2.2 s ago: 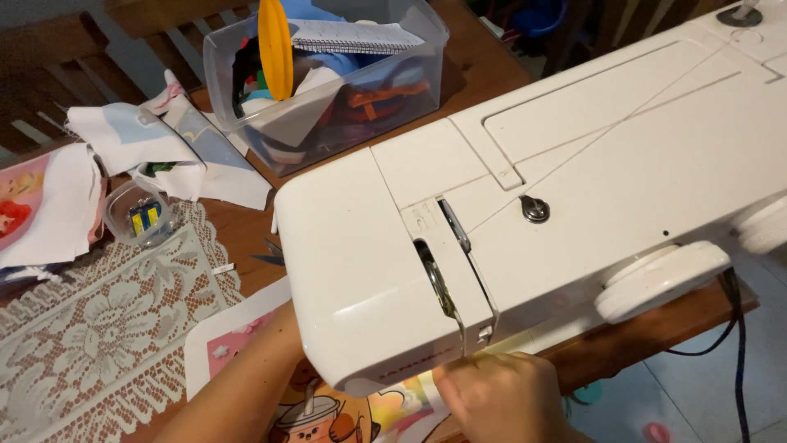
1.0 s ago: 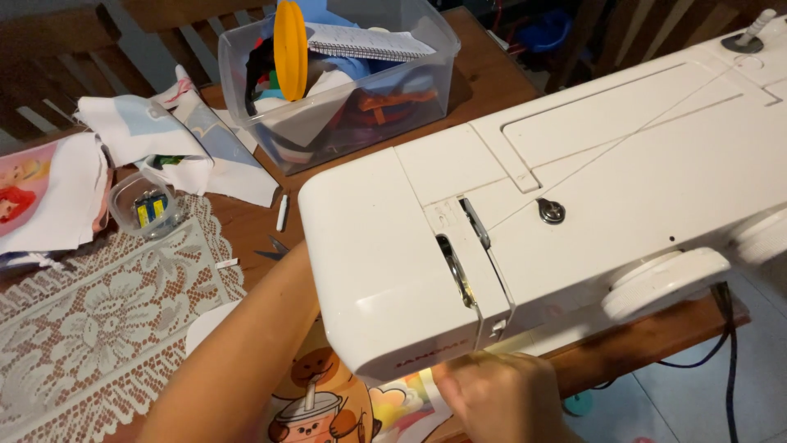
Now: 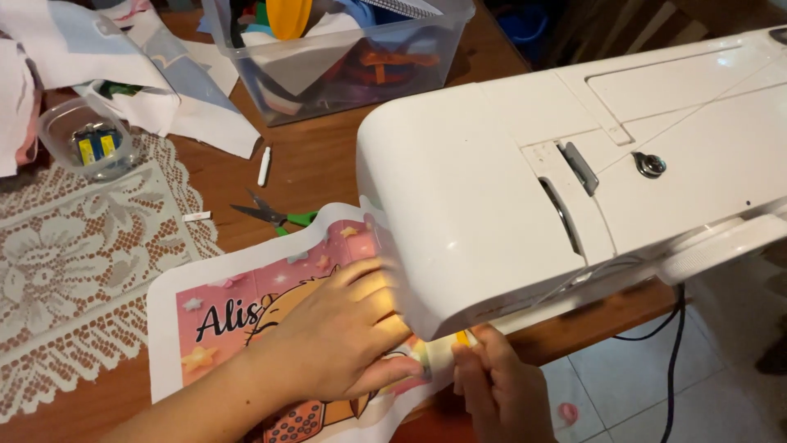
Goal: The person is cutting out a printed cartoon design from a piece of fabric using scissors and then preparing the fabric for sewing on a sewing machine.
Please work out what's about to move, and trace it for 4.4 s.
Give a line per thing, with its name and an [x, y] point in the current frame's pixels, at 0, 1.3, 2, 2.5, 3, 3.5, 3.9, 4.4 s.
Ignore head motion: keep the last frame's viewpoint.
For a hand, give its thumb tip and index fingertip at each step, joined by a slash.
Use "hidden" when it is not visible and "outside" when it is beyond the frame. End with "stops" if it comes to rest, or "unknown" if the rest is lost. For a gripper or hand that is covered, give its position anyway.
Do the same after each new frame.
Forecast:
yellow ribbon strip: [462, 337] hidden hidden hidden [463, 349] [456, 358] [459, 356] hidden
left hand: [421, 368]/[393, 340] [450, 406]/[454, 331] [453, 418]/[451, 330] [454, 397]/[440, 328] [407, 337]/[413, 344] [431, 420]/[432, 341] [430, 422]/[437, 344] [435, 428]/[446, 344]
right hand: [465, 353]/[465, 333] [443, 372]/[440, 337] [454, 364]/[451, 325] [465, 370]/[442, 327] [465, 359]/[465, 329] [458, 374]/[461, 339] [461, 371]/[454, 335] [458, 376]/[451, 335]

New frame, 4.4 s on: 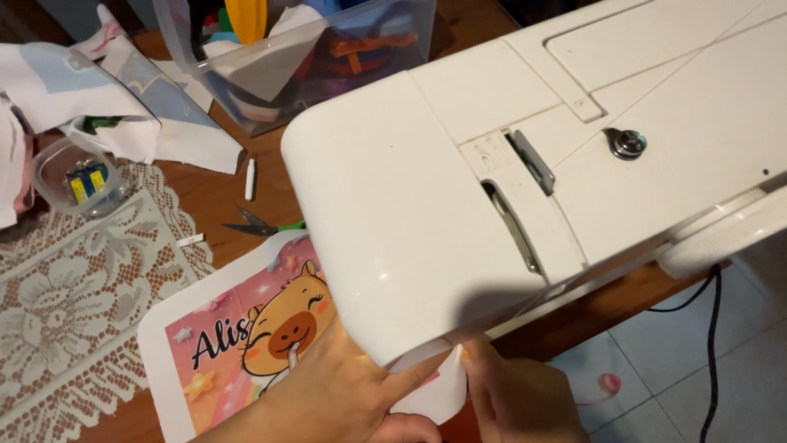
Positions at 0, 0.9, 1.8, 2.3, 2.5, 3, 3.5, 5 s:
pink capybara print fabric: [299, 348] [295, 354] [289, 347] [290, 346] [291, 348] [289, 346] stops
left hand: [436, 436]/[443, 345] [458, 437]/[473, 316] [437, 438]/[453, 323] [426, 437]/[440, 331] [428, 437]/[438, 334] [432, 439]/[447, 323] [428, 438]/[441, 325] [423, 429]/[429, 337]
right hand: [469, 370]/[459, 327] [469, 352]/[463, 323] [469, 350]/[469, 351] [473, 377]/[447, 313] [481, 385]/[447, 326] [469, 381]/[443, 303] [468, 372]/[450, 330] [481, 373]/[486, 372]

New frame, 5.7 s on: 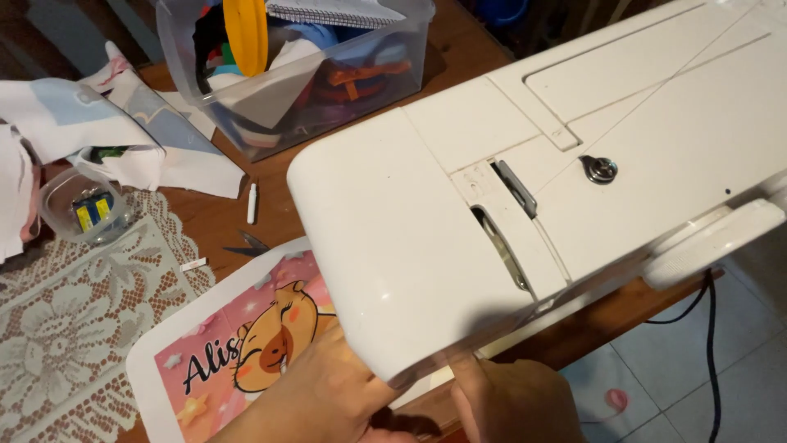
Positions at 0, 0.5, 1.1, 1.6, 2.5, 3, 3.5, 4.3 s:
pink capybara print fabric: [287, 359] [282, 366] [278, 365] [279, 363] [286, 372] [288, 371] [293, 369] [300, 372]
yellow ribbon strip: hidden hidden hidden hidden hidden [335, 237] [341, 236] [332, 268]
left hand: [420, 435]/[417, 369] [420, 436]/[410, 364] outside/[395, 364] outside/[394, 369] [421, 414]/[408, 357] [423, 416]/[416, 355] [411, 389]/[416, 355] [409, 378]/[425, 337]
right hand: [482, 385]/[453, 350] [475, 374]/[482, 380] [474, 384]/[472, 399] [457, 391]/[454, 376] [462, 372]/[474, 389] [468, 386]/[465, 415] [468, 383]/[467, 392] [458, 378]/[469, 383]

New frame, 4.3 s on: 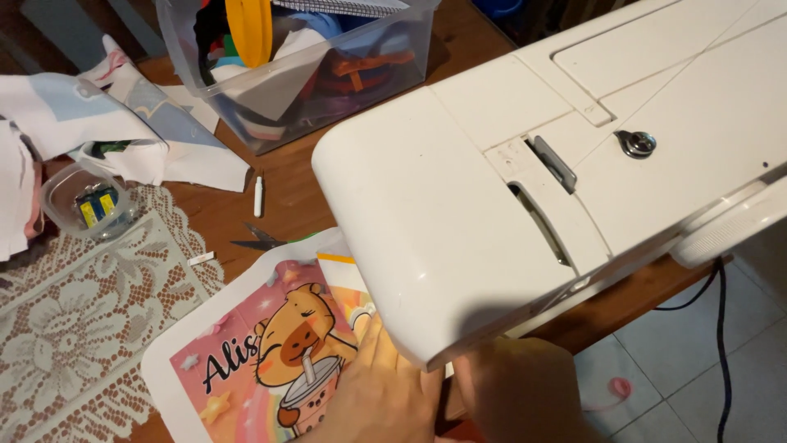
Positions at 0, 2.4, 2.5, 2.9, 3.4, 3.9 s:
pink capybara print fabric: [307, 363] [308, 374] [309, 368] [308, 368] [317, 369] [368, 434]
yellow ribbon strip: [337, 258] [492, 340] stops
left hand: [417, 366]/[433, 325] [351, 251]/[359, 251] [346, 248]/[358, 243] [343, 252]/[346, 258] [347, 255]/[348, 261] [342, 274]/[356, 257]
right hand: [465, 366]/[476, 370] [749, 247]/[753, 232] [570, 317]/[577, 325] [535, 150]/[553, 146] [435, 435]/[431, 421] outside

